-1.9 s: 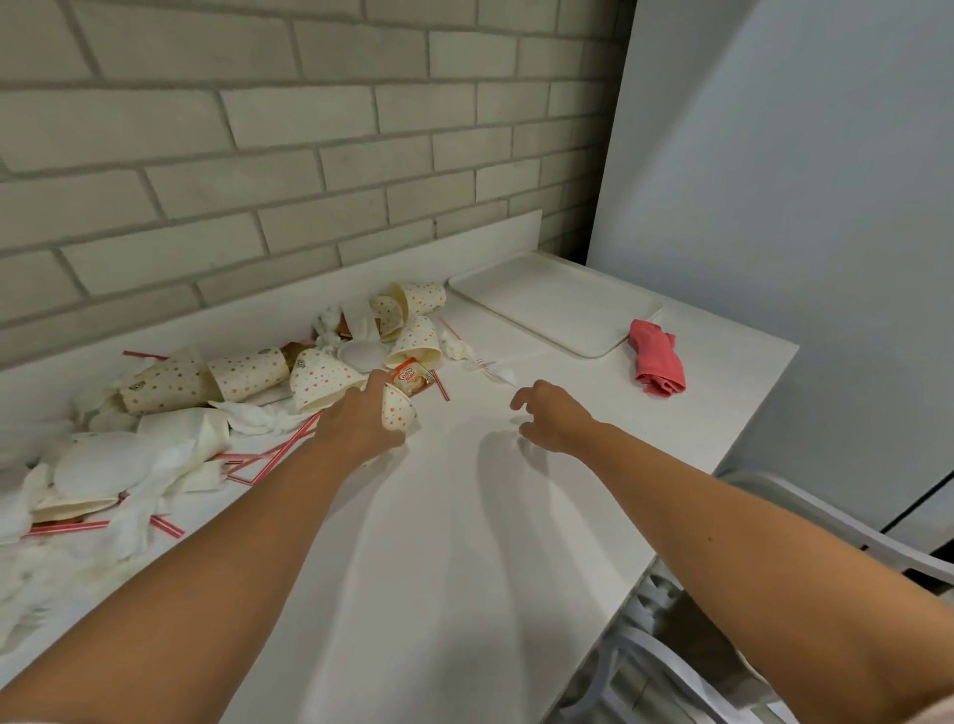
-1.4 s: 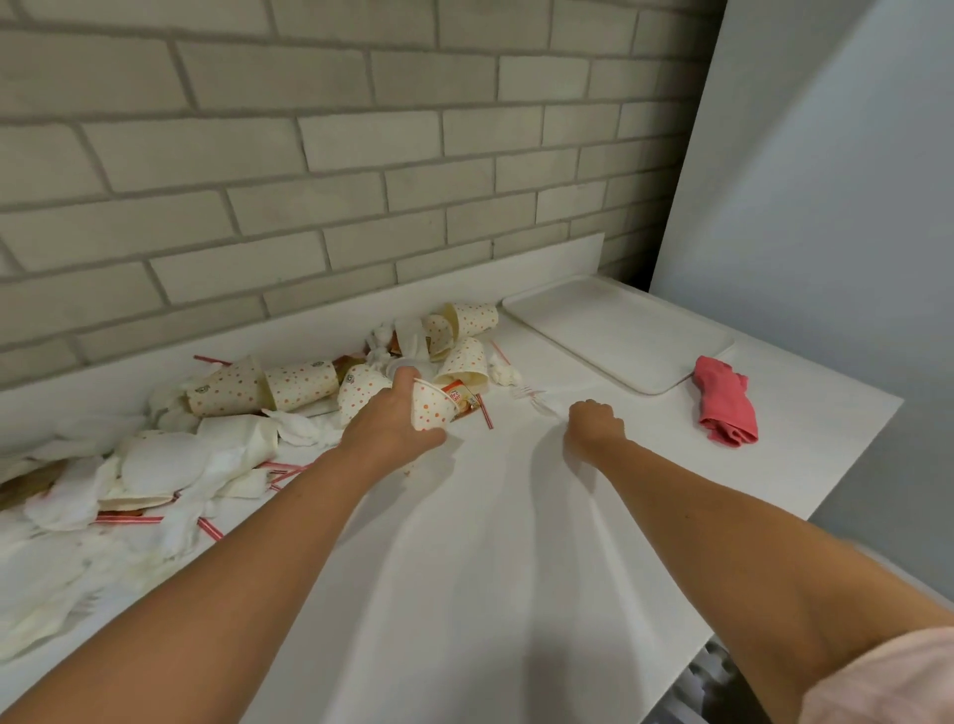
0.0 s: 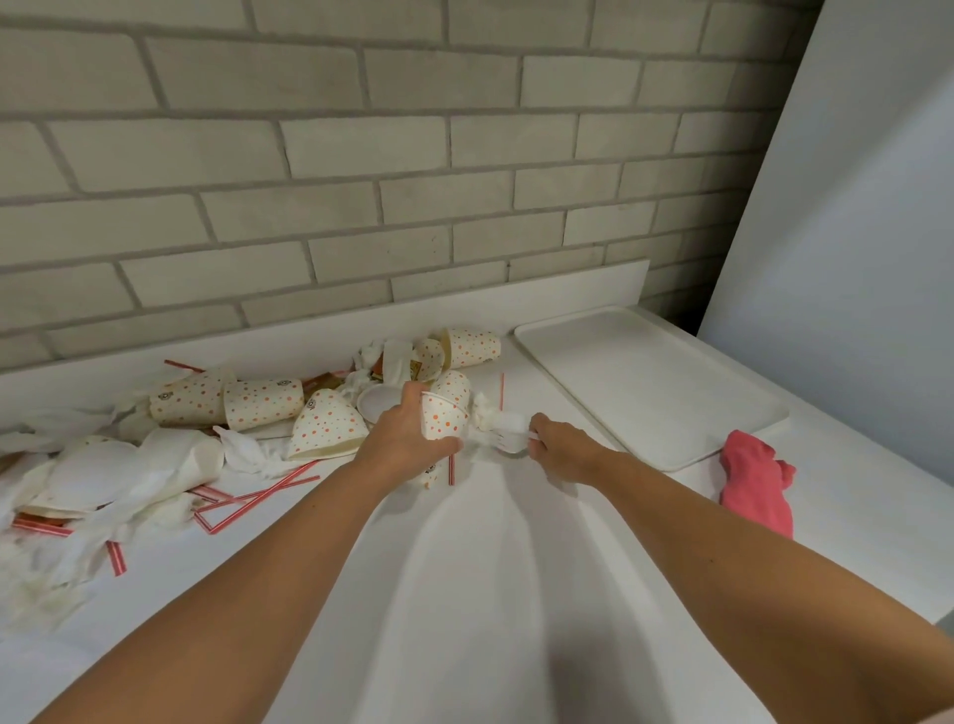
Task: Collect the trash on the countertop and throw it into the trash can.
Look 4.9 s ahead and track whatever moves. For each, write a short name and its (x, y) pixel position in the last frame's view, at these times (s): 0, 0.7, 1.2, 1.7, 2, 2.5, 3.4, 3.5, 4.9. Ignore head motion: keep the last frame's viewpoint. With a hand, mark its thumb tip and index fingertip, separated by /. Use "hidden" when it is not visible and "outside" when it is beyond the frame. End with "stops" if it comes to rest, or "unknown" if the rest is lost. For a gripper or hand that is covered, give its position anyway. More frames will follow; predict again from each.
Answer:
polka-dot paper cup: (441, 419) (497, 469) (594, 545) (801, 664) outside outside outside stops
white plastic forks: (504, 439) (594, 352) (683, 485) (908, 624) outside outside outside stops
left hand: (463, 438)/(428, 385) (507, 510)/(486, 409) (609, 619)/(588, 479) outside/(836, 637) outside outside outside/(878, 704) (831, 689)/(836, 666) (452, 455)/(455, 455)
right hand: (534, 438)/(538, 444) (564, 364)/(553, 390) (636, 498)/(628, 499) (844, 701)/(838, 675) outside outside outside outside (482, 448)/(484, 422)

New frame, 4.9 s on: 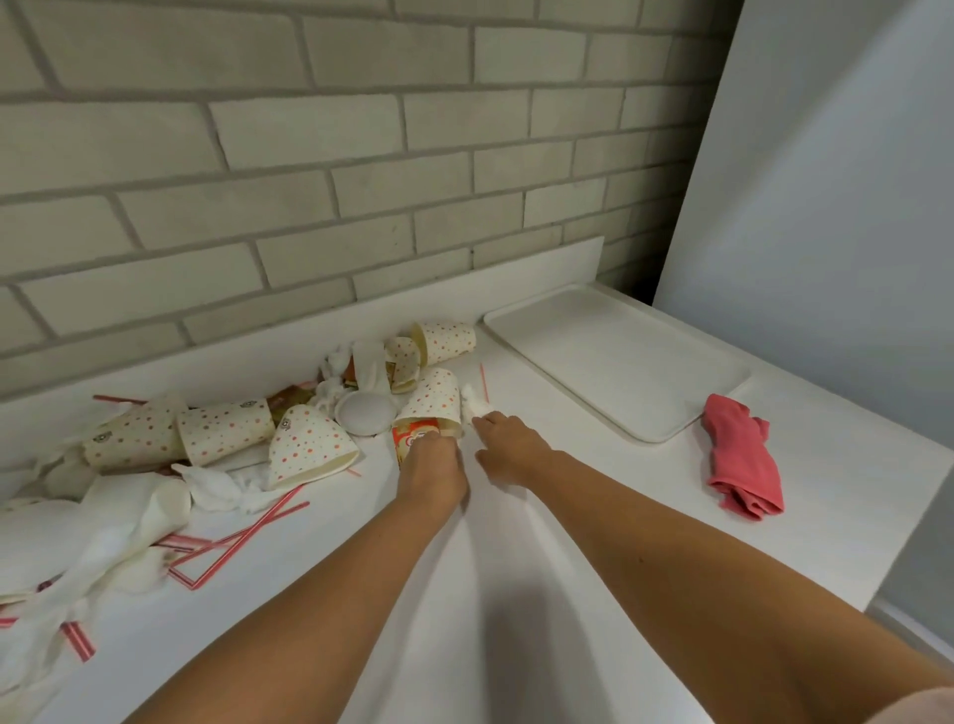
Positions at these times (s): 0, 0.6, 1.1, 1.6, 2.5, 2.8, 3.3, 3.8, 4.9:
polka-dot paper cup: (431, 402) (431, 402) (431, 402) (431, 402) (468, 401) (531, 401) (713, 471) (936, 569) outside
small crumpled tissue with thin stirrer: (474, 403) (497, 405) (490, 425) (516, 414) (544, 375) (577, 346) (743, 354) (928, 491) hidden
red straw: hidden hidden (491, 454) (513, 409) (544, 404) (582, 369) (760, 372) outside hidden
left hand: (450, 457)/(450, 456) (455, 468)/(446, 457) (474, 473)/(464, 467) (499, 442)/(490, 445) (435, 380)/(443, 375) (503, 379)/(508, 386) (695, 430)/(695, 440) (933, 507)/(926, 527) outside/(930, 693)
right hand: (479, 445)/(475, 418) (509, 441)/(508, 419) (523, 457)/(516, 448) (488, 421)/(501, 442) (531, 374)/(525, 387) (572, 337)/(567, 350) (756, 339)/(742, 338) (938, 493)/(936, 470) outside

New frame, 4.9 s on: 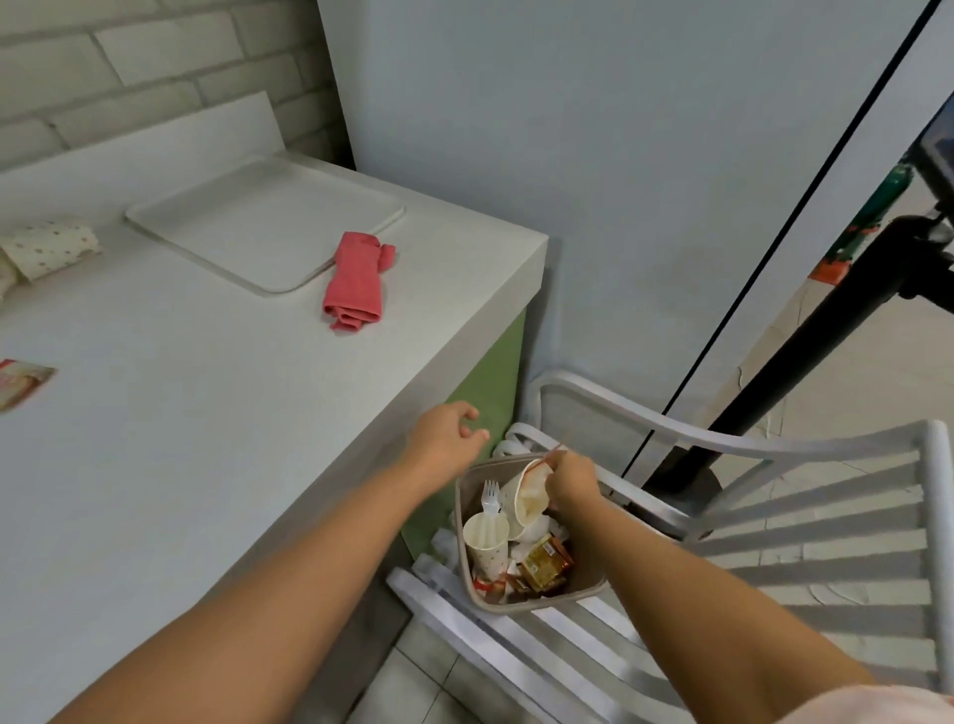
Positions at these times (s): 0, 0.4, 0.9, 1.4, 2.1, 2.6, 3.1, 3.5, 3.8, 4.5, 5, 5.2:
polka-dot paper cup: (528, 496) (527, 510) (513, 497) (505, 503) stops
crushed polka-dot paper cup: outside outside outside outside outside outside outside outside outside outside (18, 304) (151, 293)
orange creamer packet: (19, 384) (19, 384) (19, 384) (19, 384) (19, 384) (19, 384) outside outside outside outside (76, 295) (193, 280)
translucent plastic cup lid: outside outside outside outside outside outside outside outside outside outside (110, 307) (223, 299)
left hand: (485, 427)/(477, 412) (477, 433)/(476, 416) (467, 417)/(466, 392) (444, 387)/(451, 370) (175, 356)/(183, 351) outside outside outside outside outside outside (81, 278)/(95, 247)
right hand: (558, 477)/(547, 467) (544, 473)/(533, 491) (528, 495)/(528, 490) (503, 482)/(507, 475) (264, 390)/(288, 394) (56, 397)/(63, 362) outside outside outside outside (49, 296)/(77, 286) (170, 281)/(196, 265)

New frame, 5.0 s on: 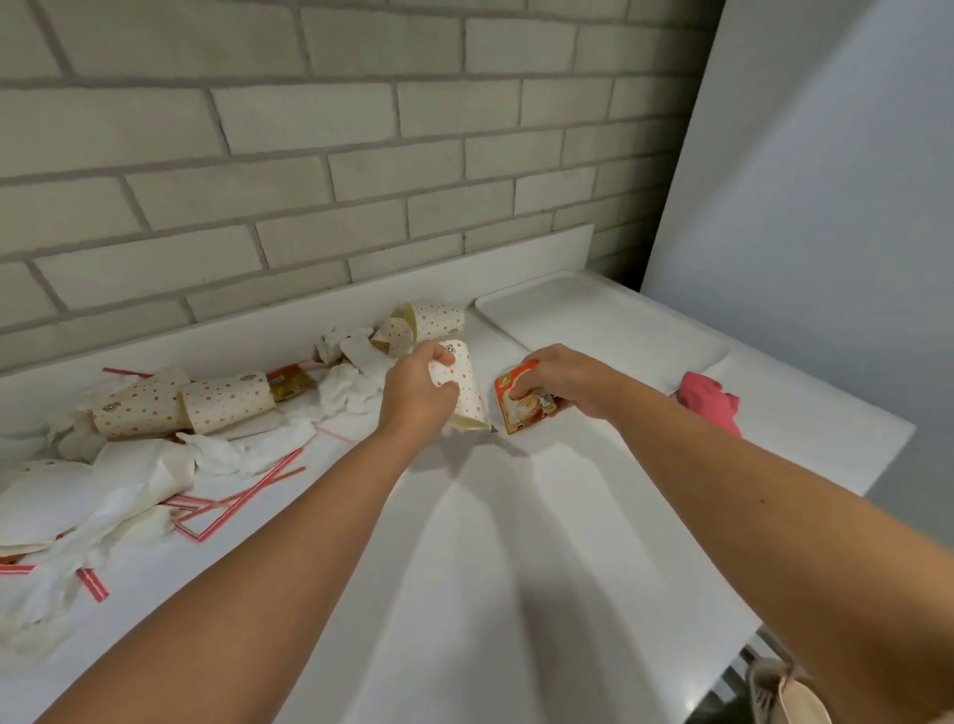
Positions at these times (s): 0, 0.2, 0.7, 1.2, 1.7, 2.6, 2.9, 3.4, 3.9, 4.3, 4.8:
crushed polka-dot paper cup: (461, 385) (566, 406) (865, 605) outside outside outside outside outside hidden hidden hidden
orange creamer packet: (525, 397) (640, 416) outside outside outside hidden hidden hidden hidden hidden hidden
translucent plastic cup lid: (529, 408) (637, 431) outside outside outside outside outside hidden hidden hidden hidden
red striped straws: (244, 494) (244, 494) (244, 494) (244, 494) (244, 494) (244, 494) (244, 494) (244, 494) (244, 494) (279, 484) (286, 512)
left hand: (448, 382)/(452, 358) (558, 394)/(569, 369) (924, 580)/(916, 543) outside outside (891, 643)/(891, 623) (826, 566)/(823, 574) (484, 539)/(481, 520) (233, 525)/(234, 500) (250, 497)/(254, 492) (281, 530)/(268, 527)
right hand: (510, 395)/(513, 385) (621, 413)/(622, 396) (948, 598)/(944, 588) outside outside (915, 678)/(940, 708) (835, 601)/(884, 637) (548, 569)/(541, 550) (347, 566)/(353, 545) (346, 544)/(355, 529) (318, 532)/(331, 520)

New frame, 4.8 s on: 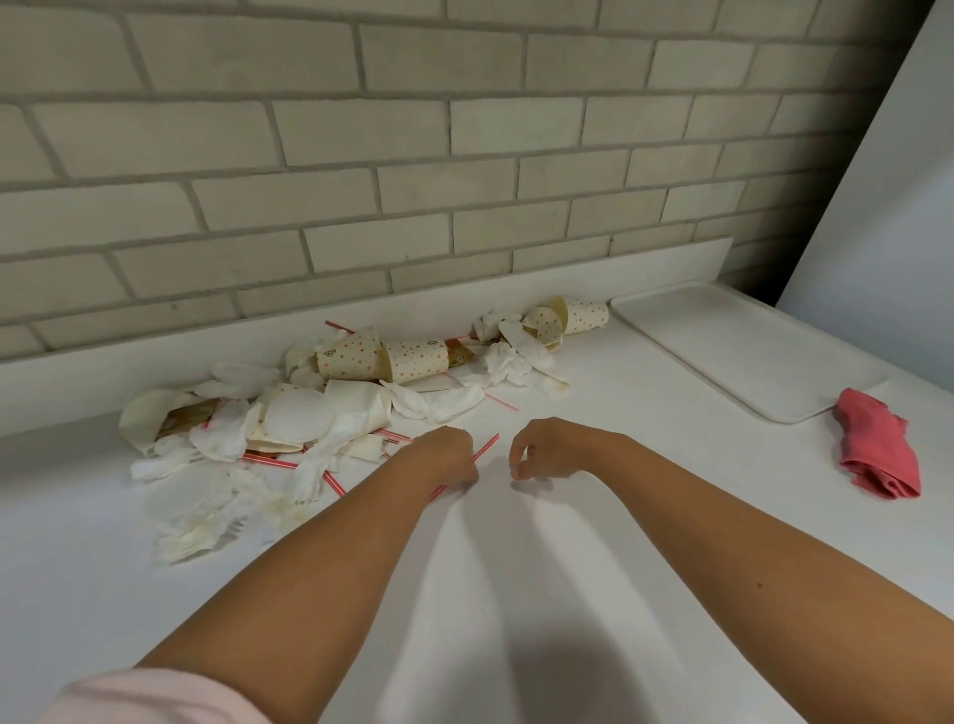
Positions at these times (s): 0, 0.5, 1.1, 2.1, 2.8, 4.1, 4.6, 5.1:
red striped straws: (474, 455) (440, 408) (339, 352) (231, 364) (244, 359) (935, 530) outside outside
crumpled white napkins: (437, 400) (437, 400) (428, 429) (303, 431) (291, 510) outside outside outside
left hand: (470, 469)/(459, 465) (428, 426)/(421, 430) (330, 372)/(332, 383) (226, 387)/(227, 395) (234, 383)/(239, 389) (914, 553)/(938, 543) outside outside
right hand: (511, 473)/(513, 468) (484, 416)/(481, 414) (439, 430)/(431, 419) (299, 438)/(308, 437) (321, 525)/(330, 517) outside/(937, 501) outside outside

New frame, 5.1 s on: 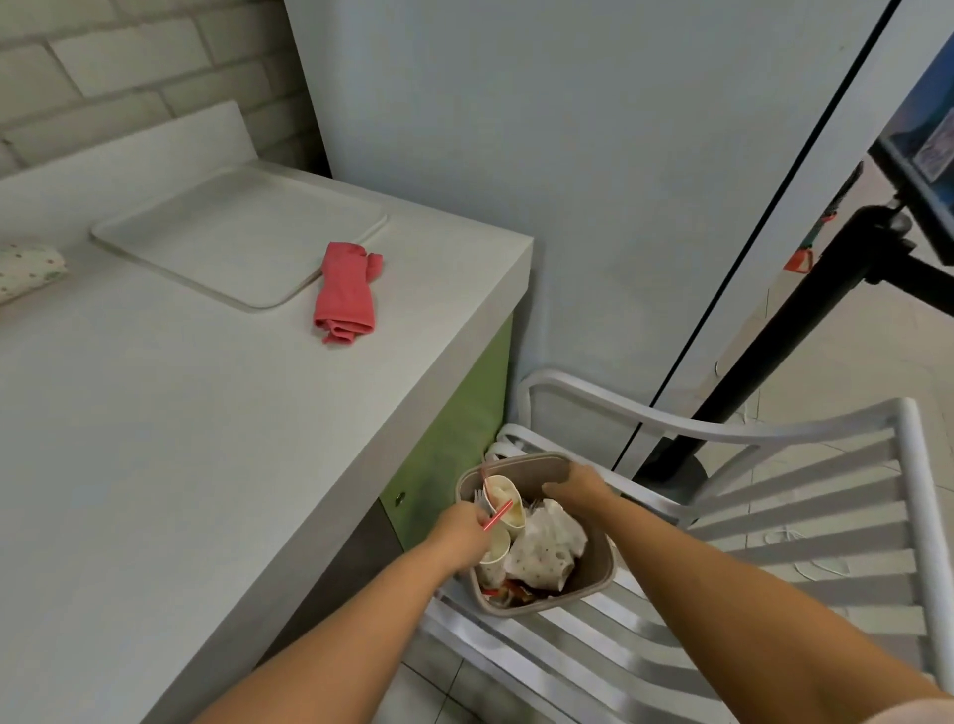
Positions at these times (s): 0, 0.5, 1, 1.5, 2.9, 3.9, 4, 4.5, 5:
red striped straws: (498, 517) (538, 470) (573, 544) hidden hidden hidden hidden hidden hidden
left hand: (479, 535)/(502, 545) (512, 497)/(529, 498) (496, 498)/(496, 476) (409, 419)/(420, 412) outside outside outside outside outside
right hand: (544, 487)/(556, 478) (521, 482)/(522, 492) (565, 530)/(568, 523) (467, 484)/(479, 486) outside outside outside outside outside

